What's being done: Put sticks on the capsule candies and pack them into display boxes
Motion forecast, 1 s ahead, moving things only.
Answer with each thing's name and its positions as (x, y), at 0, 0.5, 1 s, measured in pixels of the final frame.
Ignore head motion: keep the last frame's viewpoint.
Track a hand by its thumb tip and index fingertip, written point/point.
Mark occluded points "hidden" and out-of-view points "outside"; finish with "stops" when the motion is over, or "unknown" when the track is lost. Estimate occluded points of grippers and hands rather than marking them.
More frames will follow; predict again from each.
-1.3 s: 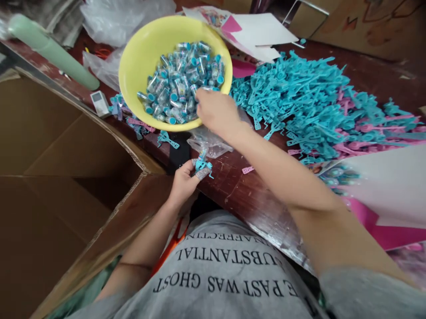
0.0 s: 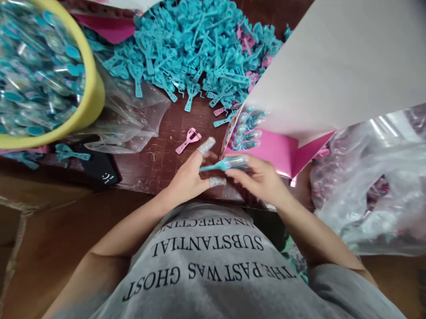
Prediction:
clear capsule candy with blue cap: (234, 159) (241, 142) (242, 141)
clear capsule candy with blue cap: (236, 164) (242, 155) (237, 153)
left hand: (221, 179)/(213, 143) (234, 161)/(232, 131) (240, 164)/(232, 125)
right hand: (227, 172)/(223, 154) (243, 162)/(242, 152) (243, 158)/(238, 150)

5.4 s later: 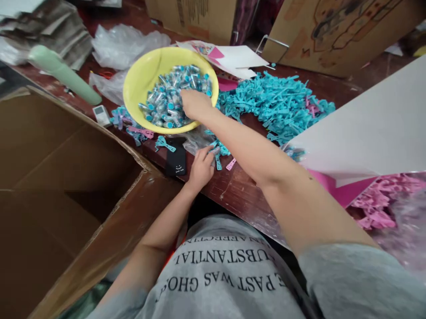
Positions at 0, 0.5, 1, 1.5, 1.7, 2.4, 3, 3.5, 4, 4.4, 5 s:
pink plastic stick: (232, 163) (226, 153) (142, 136) (151, 147) stops
clear capsule candy with blue cap: hidden (244, 105) (252, 157) (256, 158) (255, 165) (252, 172) (234, 170) (225, 164) (217, 160) (255, 182) (339, 196)
blue plastic stick: hidden hidden hidden (223, 150) (214, 150) (241, 172) (225, 174) (201, 159) (208, 168) (237, 183) (317, 192)
blue plastic stick: hidden hidden hidden hidden hidden hidden hidden (205, 161) (217, 174) (236, 186) (316, 196)
clear capsule candy with blue cap: hidden hidden hidden hidden hidden hidden hidden hidden (228, 168) (258, 185) (349, 199)
left hand: (211, 160)/(219, 153) (218, 160)/(217, 155) (165, 140)/(160, 136) (218, 155)/(213, 147) (213, 159)/(210, 149) (240, 176)/(235, 189) (220, 174)/(225, 174) (209, 163)/(207, 159) (220, 177)/(216, 173) (241, 186)/(245, 179) (313, 199)/(309, 180)

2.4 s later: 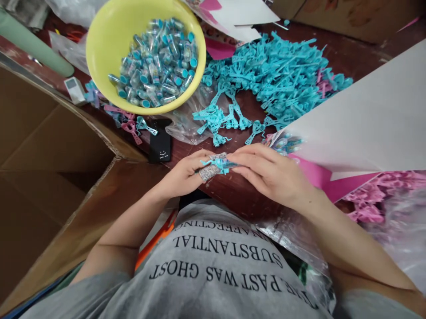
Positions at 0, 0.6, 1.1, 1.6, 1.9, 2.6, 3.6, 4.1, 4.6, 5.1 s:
clear capsule candy with blue cap: (230, 164) (213, 160) (204, 154) (195, 148) (233, 176) (324, 194) (305, 140) (310, 140) (308, 143) (311, 139)
blue plastic stick: (218, 164) (203, 164) (182, 145) (185, 157) (212, 176) (300, 189) hidden hidden hidden hidden
blue plastic stick: hidden hidden (186, 149) (193, 164) (211, 180) (298, 193) hidden hidden (301, 152) hidden
clear capsule candy with blue cap: hidden hidden hidden (203, 158) (235, 179) (334, 199) hidden hidden (315, 145) (323, 144)
left hand: (216, 168)/(211, 182) (198, 164)/(205, 164) (189, 151)/(189, 146) (195, 168)/(195, 163) (218, 179)/(223, 172) (296, 195)/(295, 175) (302, 160)/(308, 143) (297, 150)/(306, 143) (303, 137)/(292, 144) (236, 135)/(240, 127)
right hand: (237, 169)/(225, 159) (210, 163)/(207, 161) (163, 87)/(161, 84) (202, 165)/(196, 159) (231, 172)/(233, 178) (322, 211)/(322, 181) (311, 148)/(306, 144) (312, 149)/(308, 144) (321, 147)/(314, 141) (329, 144)/(344, 122)

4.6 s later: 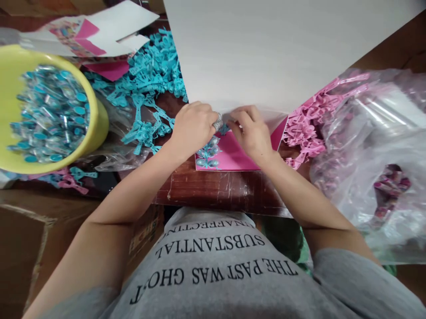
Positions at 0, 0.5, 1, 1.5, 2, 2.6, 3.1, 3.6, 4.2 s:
clear capsule candy with blue cap: (224, 121) (187, 128) hidden hidden hidden hidden hidden hidden hidden
clear capsule candy with blue cap: (229, 120) (196, 128) hidden hidden hidden hidden hidden hidden hidden
clear capsule candy with blue cap: hidden hidden hidden hidden (154, 130) (164, 155) (131, 153) (124, 161) (164, 161)
blue plastic stick: hidden hidden hidden hidden (168, 149) (146, 162) (109, 167) (115, 174) (143, 177)
blue plastic stick: hidden hidden hidden hidden hidden hidden hidden (125, 174) (156, 179)
left hand: (213, 119)/(212, 128) (160, 145)/(162, 136) (150, 142)/(156, 136) (141, 145)/(141, 137) (162, 152)/(169, 147) (144, 168)/(152, 162) (111, 172)/(116, 163) (120, 175)/(130, 172) (154, 180)/(154, 174)
right hand: (232, 120)/(227, 116) (203, 124)/(191, 104) (74, 130)/(74, 126) (31, 135)/(14, 130) (137, 138)/(132, 131) (152, 162)/(145, 160) (84, 150)/(102, 145) (57, 127)/(43, 123) (151, 174)/(166, 177)

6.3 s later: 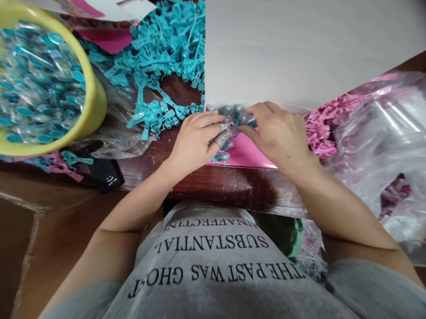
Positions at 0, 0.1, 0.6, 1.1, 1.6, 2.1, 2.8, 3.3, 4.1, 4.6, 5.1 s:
clear capsule candy with blue cap: (248, 120) (248, 123) (244, 124) (246, 126) (243, 127) hidden hidden hidden hidden hidden hidden
blue plastic stick: hidden hidden hidden (149, 119) (132, 143) (133, 170) (105, 181) (102, 171) (135, 170) (184, 185) hidden
clear capsule candy with blue cap: hidden hidden hidden hidden hidden (83, 102) (114, 173) (119, 155) (147, 151) (199, 169) (247, 135)
blue plastic stick: hidden hidden hidden hidden hidden hidden (113, 186) (111, 170) (147, 177) (194, 196) (258, 148)
clear capsule candy with blue cap: hidden hidden hidden hidden hidden hidden hidden hidden (144, 173) (212, 191) (281, 148)
left hand: (228, 136)/(228, 135) (225, 131)/(228, 127) (156, 126)/(153, 114) (148, 124)/(148, 116) (135, 145)/(140, 150) (133, 171)/(138, 167) (104, 183)/(119, 183) (103, 176)/(113, 174) (146, 178)/(152, 171) (201, 197)/(200, 189) (238, 144)/(238, 144)
right hand: (238, 127)/(246, 115) (240, 128)/(247, 122) (242, 130)/(248, 128) (243, 132)/(248, 131) (242, 135)/(247, 129) (70, 113)/(70, 98) (99, 175)/(98, 184) (48, 141)/(85, 136) (148, 177)/(141, 175) (218, 204)/(202, 162) (271, 153)/(270, 141)

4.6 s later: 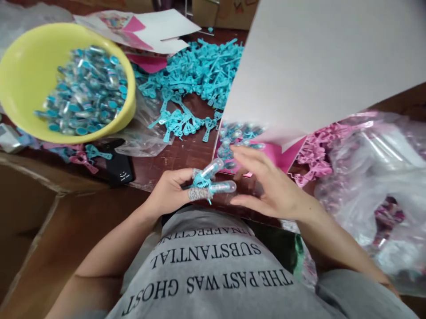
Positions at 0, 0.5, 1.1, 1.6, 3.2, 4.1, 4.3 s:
clear capsule candy with blue cap: (212, 168) (256, 146) (255, 145) (255, 145) hidden hidden hidden
blue plastic stick: (208, 191) (265, 157) (249, 152) (245, 151) hidden hidden hidden
clear capsule candy with blue cap: (225, 187) (285, 158) (265, 152) (262, 151) hidden hidden hidden
left hand: (215, 191)/(213, 185) (249, 150)/(247, 151) (241, 146)/(241, 148) (235, 143)/(237, 145) (200, 160)/(206, 154) unknown
right hand: (230, 198)/(224, 156) (276, 161)/(275, 152) (253, 152)/(254, 151) (256, 151)/(256, 149) (93, 108)/(93, 99) (165, 144)/(165, 142) (161, 146)/(162, 142)

